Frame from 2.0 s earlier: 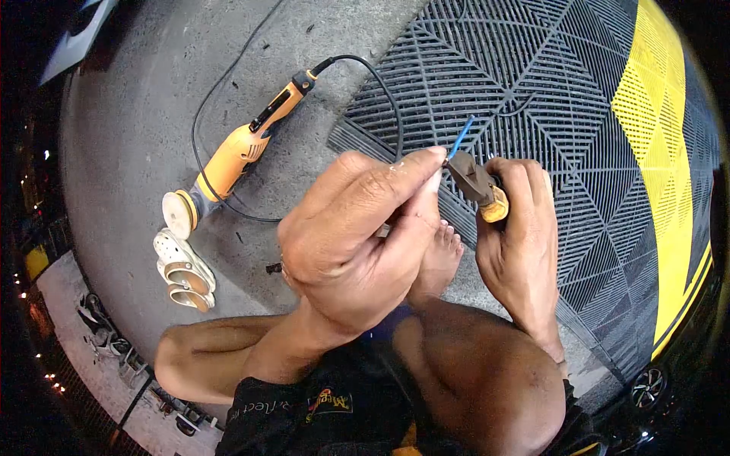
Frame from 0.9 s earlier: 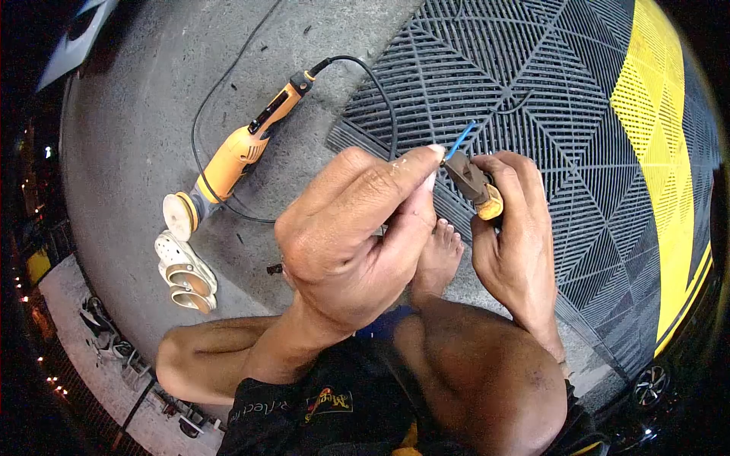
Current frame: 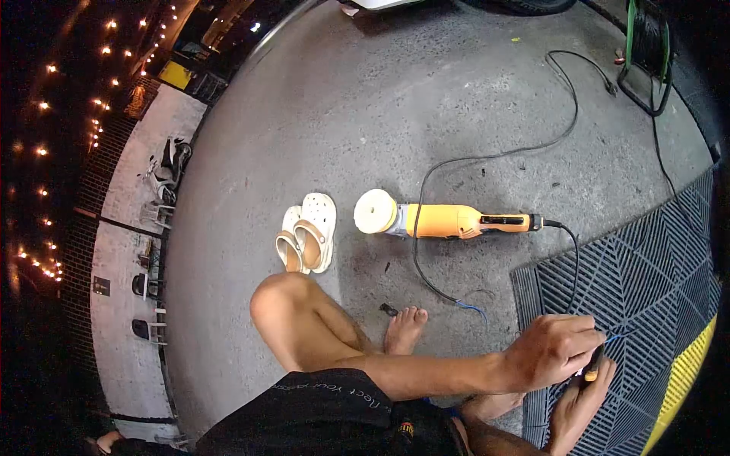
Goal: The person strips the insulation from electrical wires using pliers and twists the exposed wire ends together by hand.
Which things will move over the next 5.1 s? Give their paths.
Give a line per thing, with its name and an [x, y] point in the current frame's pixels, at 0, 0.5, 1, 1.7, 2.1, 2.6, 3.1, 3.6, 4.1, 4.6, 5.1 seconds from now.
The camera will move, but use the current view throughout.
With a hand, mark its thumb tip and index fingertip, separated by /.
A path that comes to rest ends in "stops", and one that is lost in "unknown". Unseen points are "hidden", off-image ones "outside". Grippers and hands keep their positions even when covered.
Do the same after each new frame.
pliers with black and yellow handles: [593, 366] [576, 366] [574, 373] [594, 379] [579, 362] [585, 360] [611, 360] [586, 359] stops
polisher's short black cord with blue and brown wires: [576, 277] [601, 297] [603, 304] [609, 297] [608, 299] [602, 307] [605, 311] [606, 312] [604, 313] [591, 316] [601, 300]
left hand: [591, 349]/[598, 336] [583, 333]/[597, 325] [589, 337]/[591, 334] [589, 313]/[591, 315] [593, 330]/[593, 330] [592, 346]/[591, 343] [595, 346]/[594, 349] [598, 345]/[587, 356] [593, 343]/[577, 352] [579, 290]/[573, 310] [585, 326]/[585, 325]
right hand: [583, 378]/[595, 356] [571, 375]/[590, 362] [571, 376]/[589, 367] [590, 377]/[604, 355] [580, 365]/[598, 332] [583, 362]/[611, 330] [605, 361]/[628, 341] [595, 367]/[616, 340] [600, 358]/[589, 360] [620, 347]/[623, 333] [604, 340]/[627, 319]

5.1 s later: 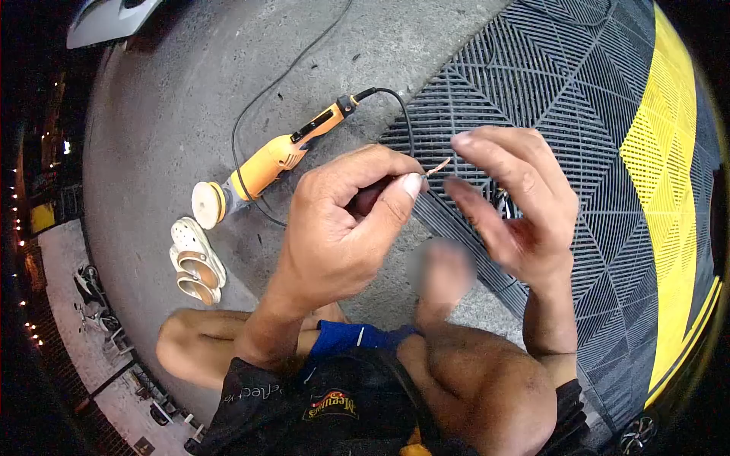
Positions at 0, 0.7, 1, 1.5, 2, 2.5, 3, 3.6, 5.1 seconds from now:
polisher's short black cord with blue and brown wires: [411, 135] [392, 112] [383, 125] [341, 132] [323, 151] [325, 144] [333, 145] [331, 174] [397, 145]
long black plug cable with blue and brown wires: [238, 120] [238, 120] [238, 120] [238, 120] [238, 120] [238, 120] [238, 120] [238, 120] [246, 145]
left hand: [408, 182]/[412, 179] [359, 157]/[376, 135] [366, 171]/[376, 163] [315, 201]/[322, 181] [309, 218]/[313, 203] [305, 207]/[308, 195] [308, 201]/[309, 189] [217, 131]/[245, 129] [268, 42]/[289, 24]
right hand: [462, 180]/[469, 134] [469, 206]/[486, 145] [407, 181]/[409, 158] [397, 188]/[387, 215] [349, 231]/[352, 221] [361, 218]/[364, 180] [359, 183]/[362, 216] [360, 233]/[363, 216] [500, 221]/[520, 211]

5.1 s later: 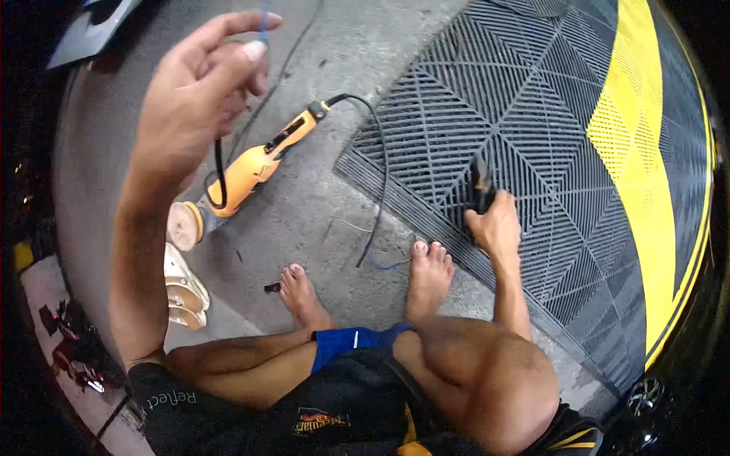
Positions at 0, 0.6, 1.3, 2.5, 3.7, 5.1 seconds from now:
pliers with black and yellow handles: [484, 188] [519, 252] [448, 201] hidden [464, 200] [462, 206]
long black plug cable with blue and brown wires: [219, 160] [211, 175] [213, 179] [245, 161] [248, 164] [254, 168]
left hand: [256, 46]/[273, 28] [377, 151]/[380, 138] [386, 186]/[393, 176] [413, 210]/[419, 198] [423, 214]/[424, 205] [422, 218]/[426, 217]
right hand: [479, 210]/[497, 199] [517, 273]/[528, 235] [452, 215]/[432, 172] unknown

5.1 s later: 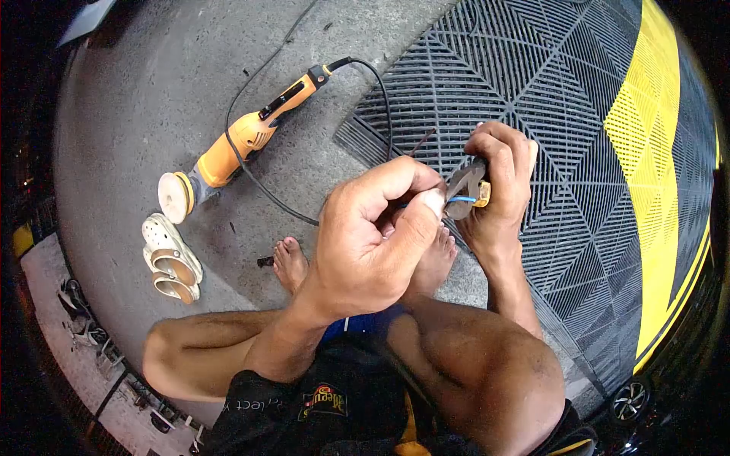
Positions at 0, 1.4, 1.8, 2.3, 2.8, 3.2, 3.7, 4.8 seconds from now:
pliers with black and yellow handles: [474, 187] [450, 203] [464, 193] [465, 199] [463, 203] [464, 192] [471, 196] [467, 221]
long black plug cable with blue and brown wires: [227, 132] [233, 127] [234, 129] [238, 129] [250, 126] [246, 126] [247, 124] [238, 125]
left hand: [431, 199]/[435, 197] [415, 192]/[421, 212] [415, 201]/[413, 223] [425, 206]/[412, 236] [435, 200]/[423, 234] [430, 190]/[434, 209] [438, 211]/[444, 203] [451, 218]/[430, 228]
right hand: [460, 174]/[467, 142] [427, 197]/[422, 178] [448, 181]/[450, 150] [446, 180]/[453, 157] [439, 191]/[450, 177] [446, 182]/[453, 155] [448, 183]/[452, 154] [427, 231]/[438, 213]

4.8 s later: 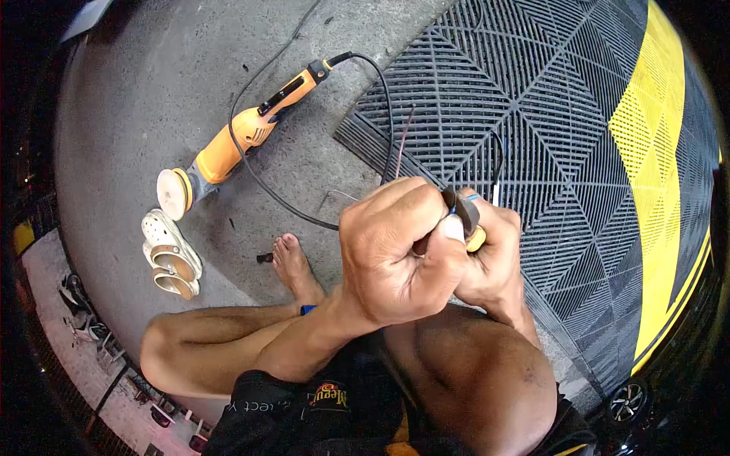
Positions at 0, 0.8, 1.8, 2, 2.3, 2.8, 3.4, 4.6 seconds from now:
pliers with black and yellow handles: [469, 225] [459, 204] [545, 137] [528, 126] [545, 125] [513, 116] stops
long black plug cable with blue and brown wires: [230, 125] [252, 106] [232, 88] [214, 89] [207, 97] [207, 118] [207, 134] [208, 136]
left hand: [452, 223]/[429, 233] [464, 208]/[430, 233] [399, 221]/[386, 258] [390, 219]/[376, 250] [395, 205]/[384, 218] [399, 199]/[417, 157] [397, 198]/[416, 167] [419, 187]/[432, 175]
right hand: [427, 234]/[439, 215] [436, 216]/[449, 210] [532, 124]/[520, 142] [514, 138]/[516, 121] [538, 140]/[548, 120] [518, 131]/[528, 103] [447, 193]/[448, 169] [457, 176]/[445, 187]

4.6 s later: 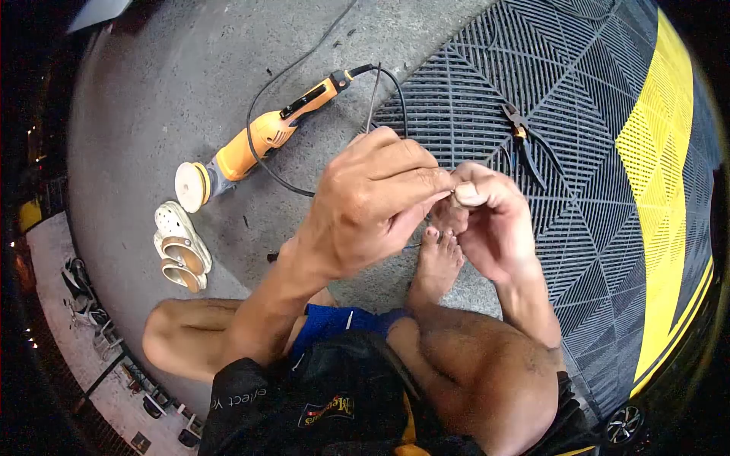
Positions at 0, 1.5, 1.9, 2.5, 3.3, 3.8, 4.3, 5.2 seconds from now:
pliers with black and yellow handles: [521, 133] [521, 133] [521, 133] [521, 133] [521, 133] [521, 132] [527, 182] [505, 194]
polisher's short black cord with blue and brown wires: [405, 123] [405, 123] [405, 123] [383, 158] [433, 177] [419, 115] [432, 121] [445, 141]
long black plug cable with blue and brown wires: [249, 128] [205, 160] [203, 172] [210, 175] [235, 110] stops
left hand: [429, 190]/[441, 179] [361, 181]/[372, 171] [296, 224]/[301, 215] [275, 214]/[274, 201] [423, 119]/[436, 131] [452, 147]/[462, 152] [447, 158]/[458, 168] [472, 194]/[477, 187]
right hand: [464, 182]/[453, 191] [404, 179]/[401, 194] [390, 188]/[397, 193] [376, 194]/[377, 189] [449, 198]/[446, 187] [526, 155]/[542, 133] [524, 181]/[530, 151] [497, 185]/[511, 150]

